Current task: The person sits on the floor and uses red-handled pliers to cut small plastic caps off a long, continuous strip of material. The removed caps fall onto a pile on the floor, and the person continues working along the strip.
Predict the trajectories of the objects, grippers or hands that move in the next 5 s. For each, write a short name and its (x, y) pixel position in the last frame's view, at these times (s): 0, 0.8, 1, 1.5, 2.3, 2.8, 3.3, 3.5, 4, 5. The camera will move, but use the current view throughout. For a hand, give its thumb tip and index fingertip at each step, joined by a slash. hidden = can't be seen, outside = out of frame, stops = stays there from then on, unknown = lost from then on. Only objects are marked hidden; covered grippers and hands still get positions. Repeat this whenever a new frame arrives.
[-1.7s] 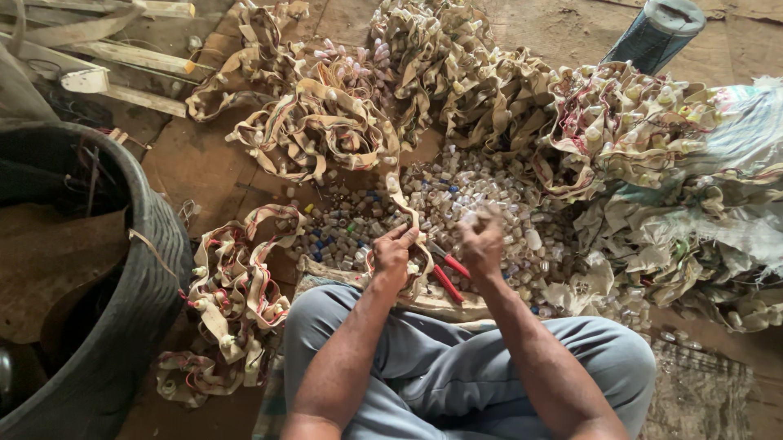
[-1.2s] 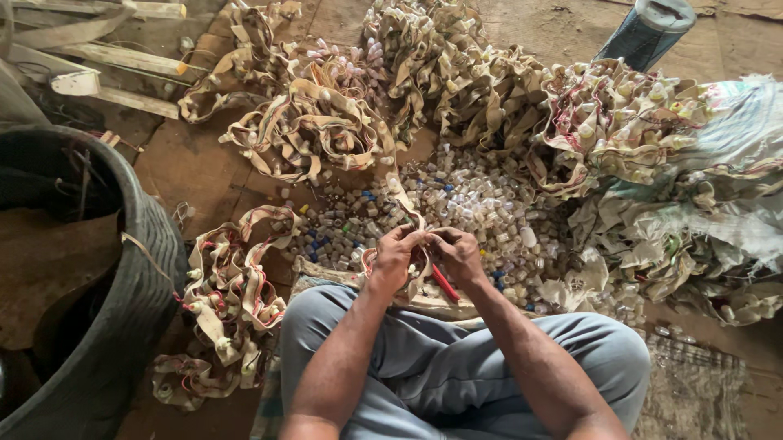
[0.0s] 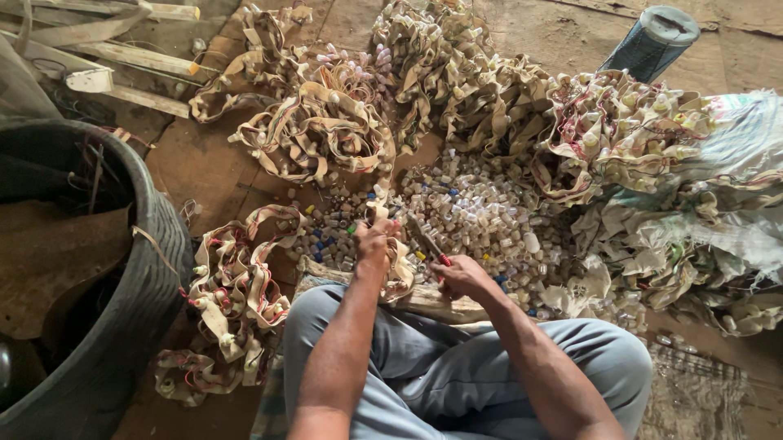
red-handled pliers: (432, 248) (421, 256) (421, 256) (428, 245) (451, 276) (451, 276) (451, 276) (451, 276) (441, 256) (419, 255)
long beige strip with caps: (380, 210) (375, 212) (376, 212) (377, 207) (420, 216) (414, 213) (411, 213) (411, 211) (399, 212) (367, 203)
left hand: (388, 218)/(381, 219) (387, 221)/(374, 221) (387, 222)/(376, 220) (386, 219)/(379, 210) (421, 254)/(430, 249) (420, 227)/(422, 224) (418, 232)/(422, 229) (417, 228)/(419, 232) (412, 226)/(411, 224) (381, 213)/(372, 216)
right hand: (432, 266)/(442, 280) (424, 273)/(433, 286) (424, 272)/(431, 286) (420, 258)/(433, 277) (445, 226)/(437, 226) (450, 225)/(442, 232) (430, 239)/(428, 236) (439, 239)/(437, 242) (443, 264)/(452, 257) (435, 285)/(431, 275)

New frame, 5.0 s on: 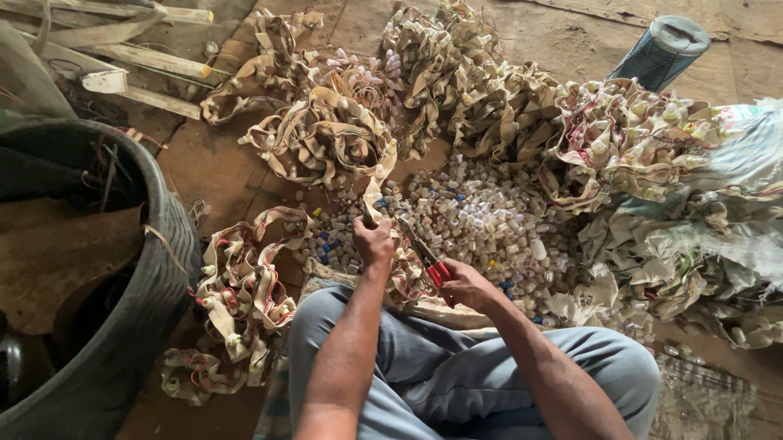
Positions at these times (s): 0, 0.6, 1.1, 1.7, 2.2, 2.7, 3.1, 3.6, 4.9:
red-handled pliers: (428, 259) (429, 261) (432, 253) (455, 253) (460, 274) (460, 274) (460, 274) (460, 274) (452, 255)
long beige strip with caps: (373, 207) (380, 205) (377, 205) (406, 215) (441, 229) (433, 224) (430, 224) (428, 225) (404, 216)
small white plastic cap: hidden hidden hidden hidden hidden hidden (442, 243) (480, 223) hidden
left hand: (387, 217)/(377, 219) (392, 220)/(383, 219) (391, 218)/(380, 215) (409, 239)/(409, 240) (433, 273)/(437, 258) (430, 240)/(437, 243) (429, 239)/(435, 239) (427, 238)/(429, 235) (414, 228)/(401, 218)
right hand: (440, 290)/(435, 279) (438, 290)/(433, 280) (425, 268)/(431, 282) (449, 274)/(449, 277) (455, 240)/(447, 239) (440, 252)/(440, 244) (445, 247)/(444, 238) (475, 233)/(478, 222) (449, 268)/(462, 259)

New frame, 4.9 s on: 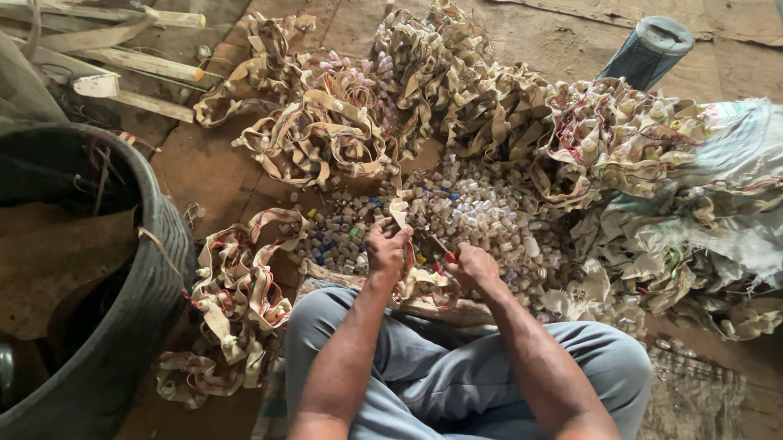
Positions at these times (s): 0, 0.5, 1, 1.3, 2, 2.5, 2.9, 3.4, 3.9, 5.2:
red-handled pliers: (444, 252) (453, 246) (422, 243) (419, 253) (420, 253) (421, 252) (422, 251) (422, 249) (419, 253) (434, 252)
long beige strip with caps: (399, 216) (393, 212) (378, 203) (379, 203) (382, 204) (385, 204) (389, 205) (390, 205) (388, 209) (380, 218)
left hand: (409, 228)/(396, 219) (401, 224)/(385, 208) (383, 214)/(370, 203) (387, 215)/(373, 204) (390, 216)/(375, 203) (394, 218)/(379, 204) (396, 220)/(385, 206) (396, 219)/(384, 204) (391, 220)/(386, 208) (376, 219)/(380, 216)
right hand: (445, 267)/(458, 258) (455, 252)/(456, 259) (433, 270)/(428, 275) (427, 276)/(424, 279) (426, 274)/(423, 282) (427, 274)/(425, 280) (424, 268)/(428, 280) (419, 271)/(433, 263) (415, 266)/(418, 278) (430, 272)/(433, 278)

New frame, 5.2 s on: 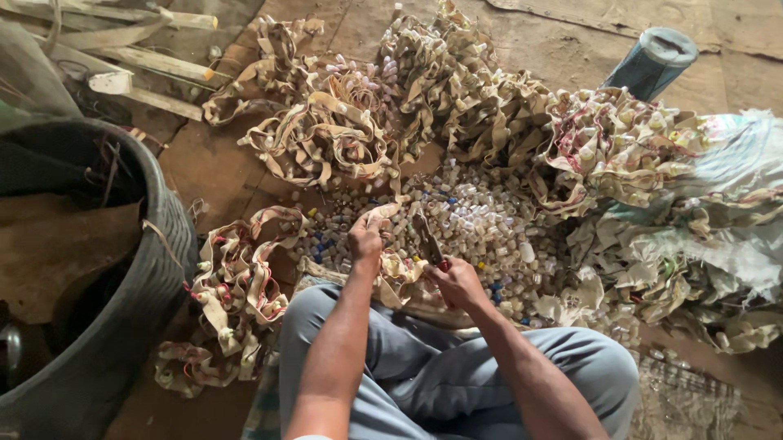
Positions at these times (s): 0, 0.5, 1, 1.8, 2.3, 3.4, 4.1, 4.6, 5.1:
red-handled pliers: (432, 248) (436, 267) (436, 267) (436, 267) (436, 267) (436, 267) (433, 269) (443, 233) (427, 241)
long beige strip with caps: (382, 216) (399, 231) (423, 208) (417, 215) (419, 217) (414, 216) (395, 212) (382, 208) (381, 209)
left hand: (378, 217)/(382, 214) (396, 237)/(402, 233) (421, 247)/(424, 240) (417, 231)/(425, 238) (421, 234)/(428, 238) (419, 233)/(418, 237) (408, 226)/(402, 225) (394, 220)/(389, 216) (392, 218)/(388, 215)
right hand: (429, 270)/(432, 275) (433, 284)/(440, 287) (434, 228)/(433, 221) (431, 238)/(425, 229) (437, 236)/(434, 233) (441, 230)/(437, 239) (430, 283)/(445, 291) (432, 269)/(436, 266) (437, 282)/(430, 276)

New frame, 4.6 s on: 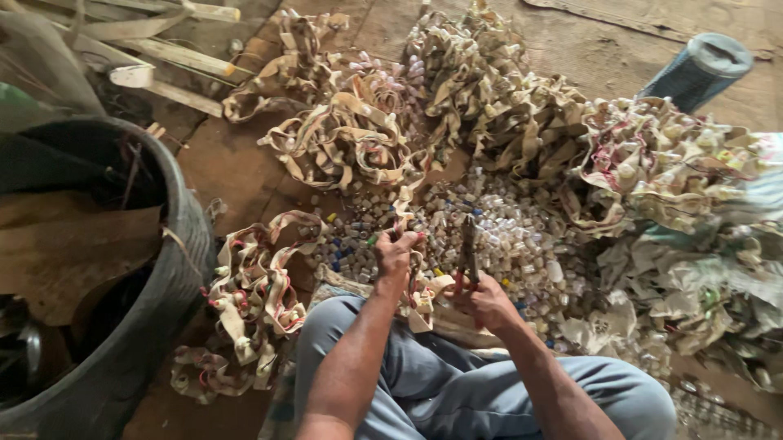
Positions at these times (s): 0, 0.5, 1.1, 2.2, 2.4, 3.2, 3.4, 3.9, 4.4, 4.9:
red-handled pliers: (467, 257) (449, 264) (437, 276) (457, 296) (470, 296) stops
long beige strip with caps: (401, 220) (401, 221) (402, 219) (439, 228) (452, 238) (446, 234) (445, 231) stops
left hand: (413, 233)/(408, 228) (412, 230)/(408, 227) (415, 234)/(404, 230) (432, 254)/(438, 250) (444, 272)/(448, 269) (452, 254)/(457, 260) (450, 253)/(454, 259) (450, 252)/(452, 255) stops
right hand: (451, 288)/(455, 285) (456, 304)/(448, 296) (445, 308)/(435, 294) (450, 278)/(458, 272) (466, 246)/(469, 234) (458, 248)/(457, 252) (461, 253)/(457, 254) (463, 254)/(460, 246) (482, 245)/(484, 234) (464, 247)/(460, 260)

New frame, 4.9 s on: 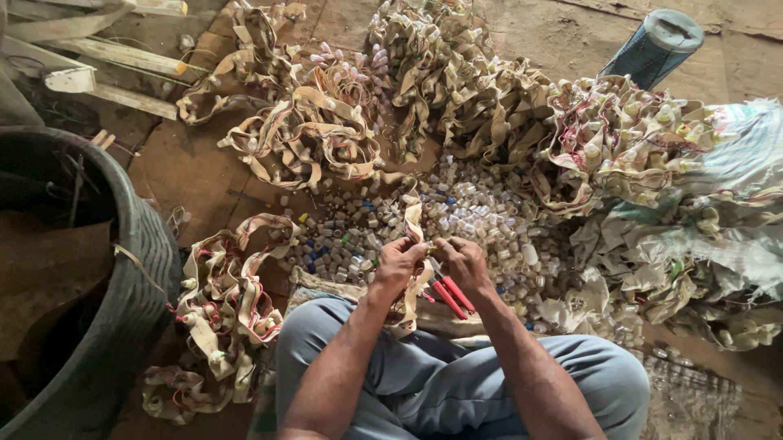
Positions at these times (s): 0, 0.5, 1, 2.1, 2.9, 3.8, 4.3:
red-handled pliers: (447, 288) (447, 288) (435, 273) (427, 272) (427, 263) (424, 270) (444, 288)
long beige strip with caps: (414, 226) (409, 227) (395, 222) (388, 213) (397, 212) (395, 210) (421, 225)
left hand: (425, 243)/(427, 247) (420, 243)/(420, 244) (397, 229)/(402, 235) (390, 231)/(389, 223) (394, 233)/(394, 225) (389, 233)/(395, 211) (420, 265)/(433, 261)
right hand: (439, 241)/(436, 254) (445, 236)/(441, 252) (432, 291)/(444, 286) (439, 299)/(443, 285) (434, 293)/(442, 287) (426, 289)/(429, 285) (447, 241)/(442, 239)

